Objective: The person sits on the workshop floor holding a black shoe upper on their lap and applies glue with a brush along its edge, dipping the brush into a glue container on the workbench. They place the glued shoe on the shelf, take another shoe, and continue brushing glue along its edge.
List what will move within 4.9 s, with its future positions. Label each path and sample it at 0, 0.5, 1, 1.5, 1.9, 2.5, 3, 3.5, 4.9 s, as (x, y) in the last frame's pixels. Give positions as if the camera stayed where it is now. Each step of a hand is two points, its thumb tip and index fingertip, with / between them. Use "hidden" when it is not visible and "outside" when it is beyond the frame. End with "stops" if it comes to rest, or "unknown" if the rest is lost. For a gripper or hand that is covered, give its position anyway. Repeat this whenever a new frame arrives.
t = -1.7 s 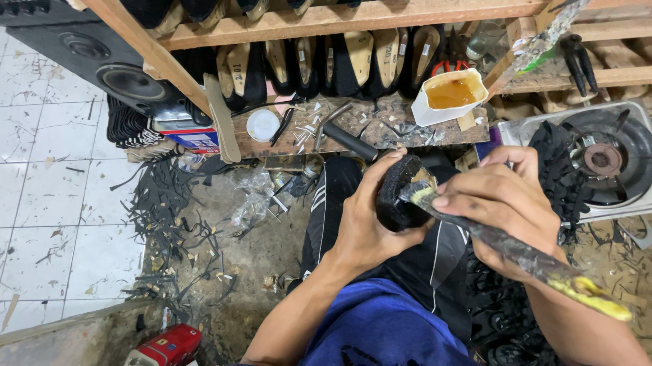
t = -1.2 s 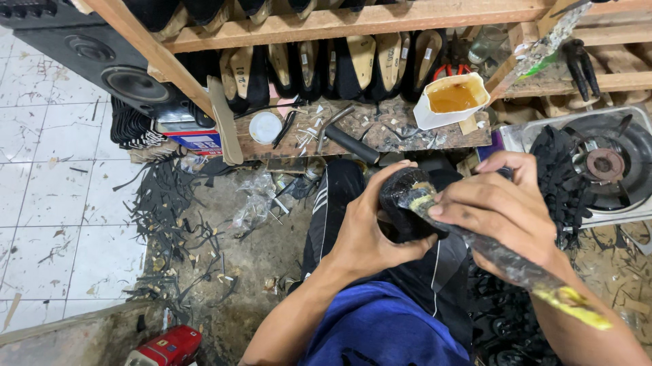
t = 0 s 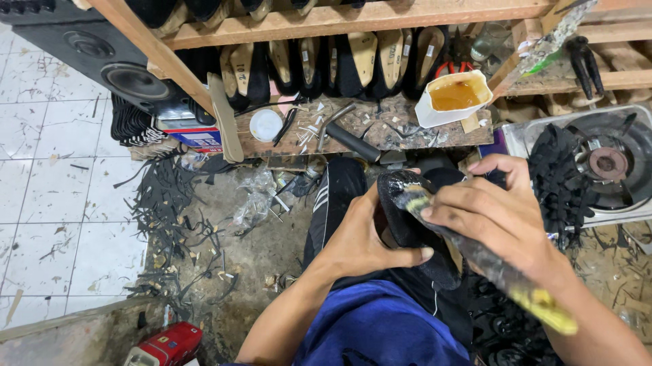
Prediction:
black shoe with tan insole: (416, 226) (407, 202) (399, 186) (378, 185) (353, 234) (374, 231) (389, 222) (391, 224) (390, 230)
glue brush with yellow-tipped handle: (487, 261) (520, 168) (492, 170) (545, 80) (473, 78) (474, 76) (523, 119) (498, 187) (489, 215)
left hand: (428, 257)/(418, 177) (427, 237)/(409, 161) (419, 220)/(394, 159) (387, 213)/(358, 163) (309, 197)/(348, 189) (335, 197)/(353, 178) (368, 205)/(364, 166) (382, 216)/(369, 171) (381, 221)/(372, 174)
right hand: (437, 225)/(432, 208) (447, 206)/(447, 186) (439, 207)/(435, 189) (491, 102)/(494, 99) (454, 95)/(465, 92) (459, 93)/(473, 92) (469, 140)/(471, 130) (435, 175)/(442, 156) (444, 186)/(445, 170)

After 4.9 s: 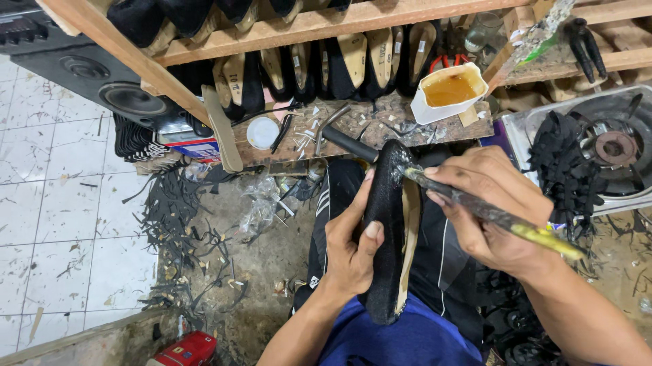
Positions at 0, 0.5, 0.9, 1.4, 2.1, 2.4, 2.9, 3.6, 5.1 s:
black shoe with tan insole: (391, 232) (391, 233) (392, 234) (393, 237) (390, 241) (390, 240) (364, 239) (373, 201) (384, 205)
glue brush with yellow-tipped handle: (489, 212) (479, 243) (486, 240) (478, 237) (465, 271) (464, 243) (485, 70) (508, 92) (486, 195)
left hand: (381, 224)/(370, 176) (375, 217)/(368, 171) (372, 211)/(370, 167) (371, 205)/(376, 164) (363, 199)/(377, 166) (361, 199)/(375, 167) (329, 226)/(350, 190) (354, 200)/(359, 168) (370, 224)/(364, 169)
right hand: (441, 185)/(441, 169) (431, 201)/(429, 190) (435, 200)/(430, 185) (427, 210)/(426, 189) (427, 240)/(421, 219) (428, 224)/(420, 204) (467, 83)/(472, 76) (463, 123)/(462, 110) (434, 188)/(427, 166)

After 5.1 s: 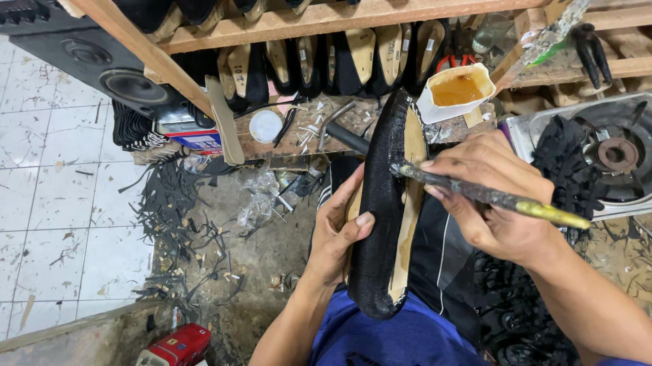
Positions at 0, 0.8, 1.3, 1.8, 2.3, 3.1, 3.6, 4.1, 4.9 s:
black shoe with tan insole: (387, 203) (390, 203) (384, 197) (386, 197) (384, 192) (381, 190) (386, 202) (384, 205) (394, 214)
glue brush with yellow-tipped handle: (492, 196) (488, 206) (477, 246) (475, 244) (474, 279) (458, 314) (484, 191) (463, 201) (482, 171)
left hand: (373, 221)/(368, 166) (368, 215)/(367, 166) (364, 209)/(360, 162) (366, 208)/(362, 162) (363, 202)/(359, 157) (360, 198)/(355, 154) (365, 215)/(368, 161) (361, 212)/(368, 164) (353, 198)/(392, 199)
right hand: (440, 187)/(434, 164) (444, 189)/(438, 171) (433, 223)/(429, 206) (427, 212)/(430, 199) (426, 243)/(424, 228) (430, 277)/(418, 257) (450, 163)/(448, 150) (439, 181)/(438, 167) (469, 182)/(440, 156)

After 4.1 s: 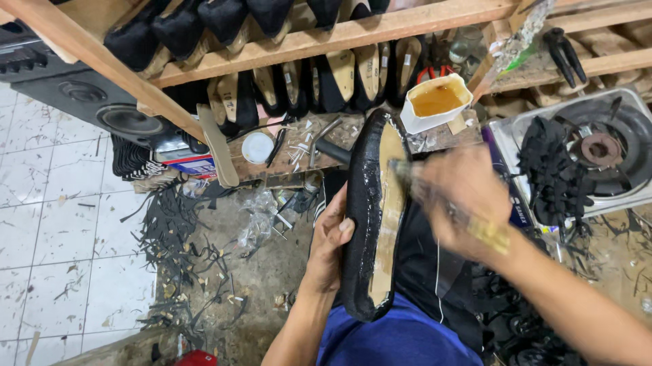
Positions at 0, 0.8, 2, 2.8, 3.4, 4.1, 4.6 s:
black shoe with tan insole: (375, 216) (388, 224) (335, 217) (375, 186) (383, 185) stops
glue brush with yellow-tipped handle: (450, 206) (470, 176) (466, 83) (517, 101) (490, 191) (490, 190) (495, 216)
left hand: (351, 225)/(358, 177) (346, 211)/(384, 209) (326, 253)/(287, 214) (378, 216)/(357, 199) (378, 226)/(366, 210) stops
right hand: (426, 188)/(423, 175) (457, 187)/(429, 163) (451, 101)/(467, 99) (475, 126)/(474, 122) (439, 194)/(442, 176) (430, 205)/(430, 188) (437, 226)/(437, 207)

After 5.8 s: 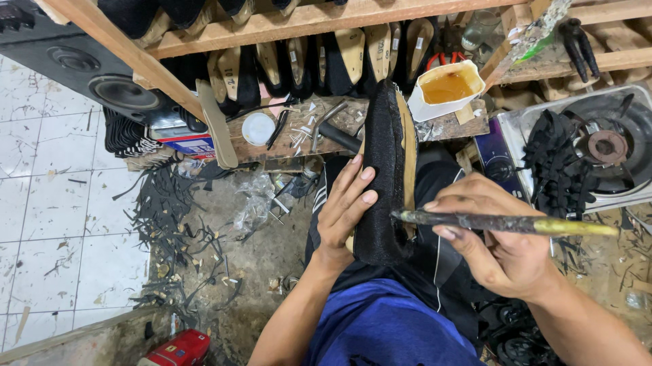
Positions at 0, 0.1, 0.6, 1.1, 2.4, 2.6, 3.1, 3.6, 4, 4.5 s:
black shoe with tan insole: (388, 173) (388, 173) (398, 185) (368, 189) (396, 169) (394, 171) (393, 171) (397, 175) (399, 178) (406, 189)
glue brush with yellow-tipped handle: (504, 223) (506, 233) (513, 272) (503, 52) (528, 202) (523, 177) (524, 180) (534, 210) (533, 207) (526, 237)
left hand: (384, 210)/(375, 192) (384, 211)/(374, 192) (396, 219)/(379, 187) (361, 213)/(343, 179) (397, 203)/(382, 173) (394, 208)/(380, 178) (393, 204)/(383, 178) (397, 209)/(384, 178) (397, 211)/(386, 179) (401, 219)/(390, 182)
right hand: (444, 225)/(440, 210) (444, 231)/(438, 212) (437, 245)/(435, 231) (481, 71)/(485, 66) (456, 212)/(457, 190) (459, 205)/(456, 183) (455, 210)/(453, 190) (457, 227)/(456, 205) (451, 224)/(452, 203) (456, 243)/(451, 221)

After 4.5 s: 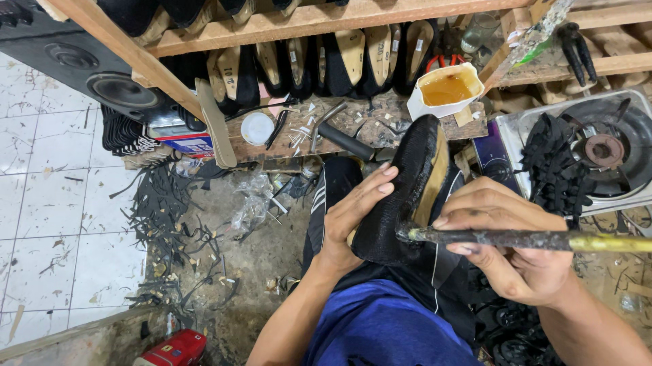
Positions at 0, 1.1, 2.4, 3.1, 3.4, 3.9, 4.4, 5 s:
black shoe with tan insole: (405, 191) (410, 213) (395, 183) (398, 186) (398, 187) (398, 194) (370, 192) (375, 175)
glue brush with yellow-tipped handle: (525, 240) (524, 279) (531, 254) (533, 247) (532, 269) (537, 261) (482, 73) (513, 82)
left hand: (399, 220)/(389, 184) (402, 229)/(405, 184) (395, 216)/(389, 184) (397, 221)/(391, 186) (398, 219)/(392, 183) (392, 217)/(382, 179) (362, 211)/(351, 179) (368, 196)/(360, 163)
right hand: (454, 246)/(450, 223) (454, 240)/(449, 226) (460, 233)/(462, 220) (466, 227)/(467, 215) (461, 238)/(462, 228) (478, 255)/(466, 244) (463, 90)/(471, 87) (475, 109)/(473, 104)

